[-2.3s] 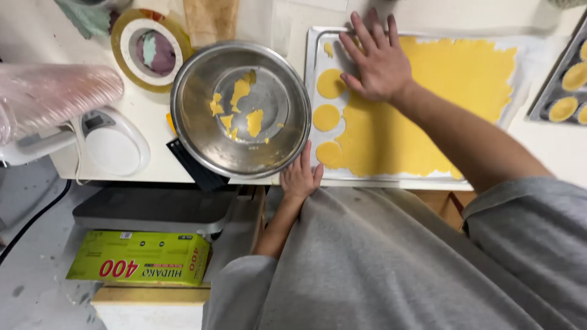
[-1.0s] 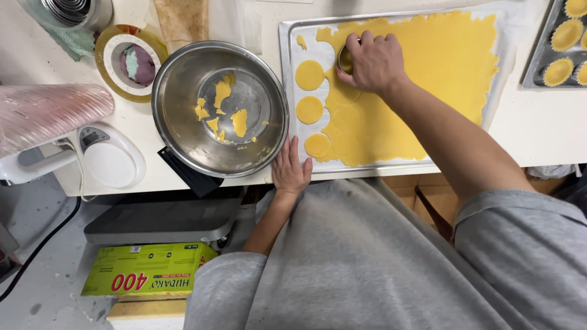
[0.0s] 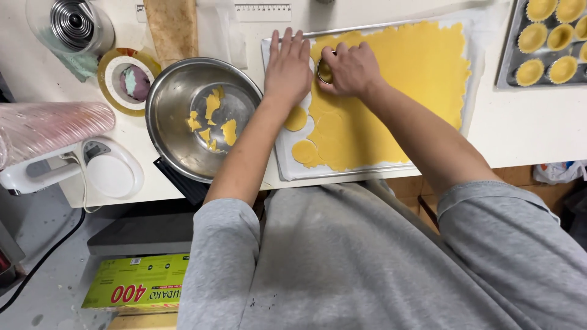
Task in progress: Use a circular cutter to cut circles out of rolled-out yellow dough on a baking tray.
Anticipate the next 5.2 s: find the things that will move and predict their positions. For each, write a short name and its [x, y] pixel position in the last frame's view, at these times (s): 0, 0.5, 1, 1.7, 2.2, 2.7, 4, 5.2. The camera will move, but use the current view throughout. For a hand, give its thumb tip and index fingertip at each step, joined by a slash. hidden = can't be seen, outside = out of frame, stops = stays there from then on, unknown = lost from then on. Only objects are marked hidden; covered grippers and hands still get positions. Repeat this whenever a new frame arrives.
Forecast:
round metal dough cutter: [327, 71] [332, 66] [389, 75] [358, 55] [352, 52] [352, 52] hidden hidden
left hand: [306, 65]/[304, 36] [290, 72]/[287, 45] [312, 76]/[308, 59] [305, 92]/[302, 77] [306, 92]/[303, 77] [308, 90]/[306, 74] [392, 57]/[402, 24] [379, 51]/[399, 17]
right hand: [320, 81]/[334, 55] [321, 81]/[344, 52] [381, 86]/[390, 64] [360, 76]/[359, 34] [356, 71]/[351, 29] [356, 75]/[355, 21] [324, 66]/[330, 4] [327, 73]/[322, 22]

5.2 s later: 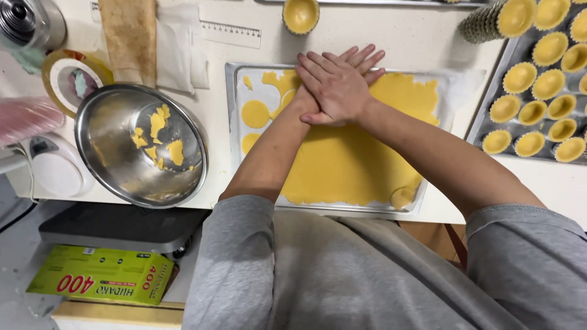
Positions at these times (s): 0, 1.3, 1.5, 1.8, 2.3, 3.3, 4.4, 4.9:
round metal dough cutter: hidden [327, 98] [327, 98] [319, 92] [326, 96] [317, 94] [317, 94] [312, 94]
left hand: [360, 96]/[382, 67] [327, 111]/[329, 86] [261, 167]/[262, 149] [265, 183]/[265, 166] [263, 176]/[264, 159] [265, 174]/[265, 157] [264, 171]/[264, 154] [279, 145]/[272, 122]
right hand: [301, 117]/[302, 64] [354, 124]/[365, 107] [321, 118]/[339, 76] [321, 108]/[333, 72] [327, 114]/[338, 81] [323, 112]/[328, 75] stops

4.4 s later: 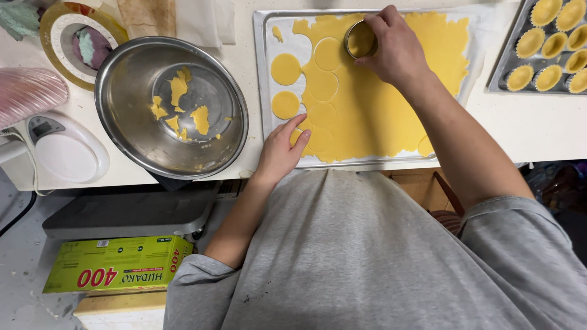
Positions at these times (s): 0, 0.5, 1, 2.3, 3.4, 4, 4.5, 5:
round metal dough cutter: [361, 40] [350, 44] [353, 45] [354, 46] [350, 79] [349, 78] [350, 75] hidden
left hand: [308, 133]/[303, 116] [323, 102]/[313, 77] [295, 96]/[271, 70] [290, 95]/[268, 68] [287, 95]/[268, 70] unknown
right hand: [359, 65]/[368, 20] [357, 62]/[366, 25] [361, 67]/[366, 27] [354, 67]/[370, 28] [350, 97]/[357, 59] [348, 97]/[358, 58] [349, 100]/[363, 54] [324, 85]/[332, 32]

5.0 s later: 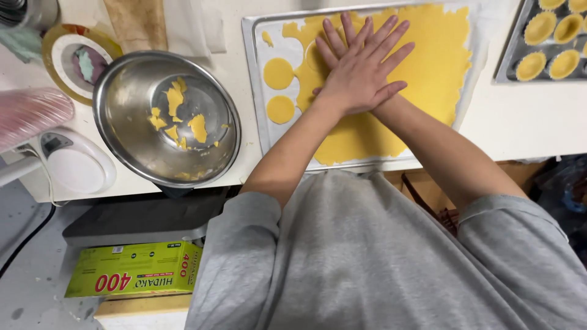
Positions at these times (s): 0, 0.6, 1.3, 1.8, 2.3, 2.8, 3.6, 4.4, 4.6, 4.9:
round metal dough cutter: hidden hidden [337, 81] [337, 83] [336, 85] [336, 86] [335, 83] [356, 108] [339, 122] [337, 112]
left hand: [405, 84]/[411, 39] [403, 85]/[412, 28] [292, 91]/[295, 59] [387, 86]/[393, 44] [394, 92]/[408, 47] [283, 107]/[266, 81] [271, 118]/[250, 96] [267, 115]/[246, 94] stops
right hand: [313, 90]/[317, 35] [305, 80]/[312, 29] [321, 95]/[331, 34] [319, 80]/[314, 46] [319, 74]/[318, 40] [327, 100]/[338, 60] [326, 97]/[344, 73] [346, 116]/[370, 86] [331, 138]/[345, 107] [330, 129]/[345, 97]

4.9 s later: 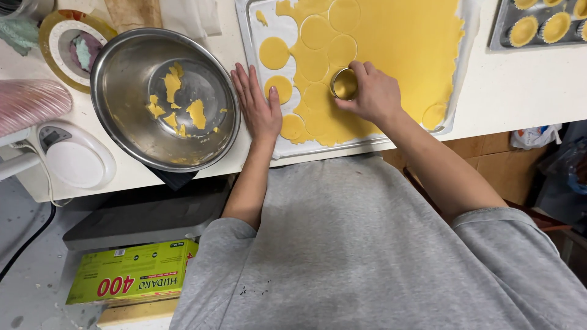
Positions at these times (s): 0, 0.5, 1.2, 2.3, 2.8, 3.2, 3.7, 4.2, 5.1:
left hand: [272, 89]/[250, 67] [272, 89]/[250, 68] [318, 87]/[305, 52] [391, 90]/[397, 38] [390, 80]/[394, 30] [382, 68]/[379, 24] [383, 62]/[379, 17] [303, 82]/[294, 52] [277, 113]/[257, 89]
right hand: [338, 103]/[353, 69] [336, 102]/[353, 69] [321, 88]/[329, 46] [307, 67]/[314, 19] [305, 80]/[310, 30] [308, 93]/[304, 49] [303, 87]/[308, 39] [326, 84]/[328, 38] [334, 96]/[349, 67]

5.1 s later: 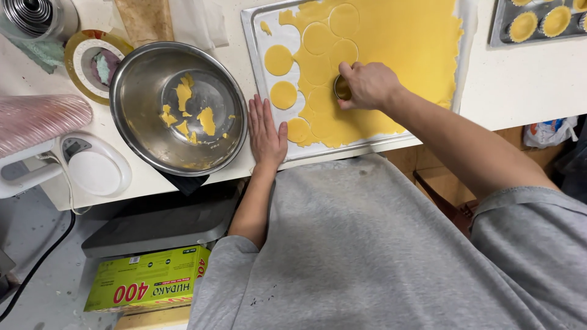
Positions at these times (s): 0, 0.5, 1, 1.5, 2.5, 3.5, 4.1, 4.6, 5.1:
round metal dough cutter: [343, 87] [342, 87] [355, 82] [352, 122] [350, 118] hidden hidden hidden hidden
left hand: [285, 122]/[265, 99] [283, 122]/[264, 99] [283, 123]/[264, 100] [283, 122]/[265, 99] [283, 122]/[264, 99] [283, 118]/[263, 94] [306, 116]/[291, 87] [377, 109]/[382, 66] [366, 109]/[381, 67]
right hand: [340, 104]/[354, 75] [339, 104]/[353, 76] [348, 101]/[369, 73] [349, 137]/[358, 107] [342, 140]/[360, 98] [315, 112]/[316, 76] [313, 116]/[314, 78] [318, 96]/[316, 69] [324, 83]/[317, 59]

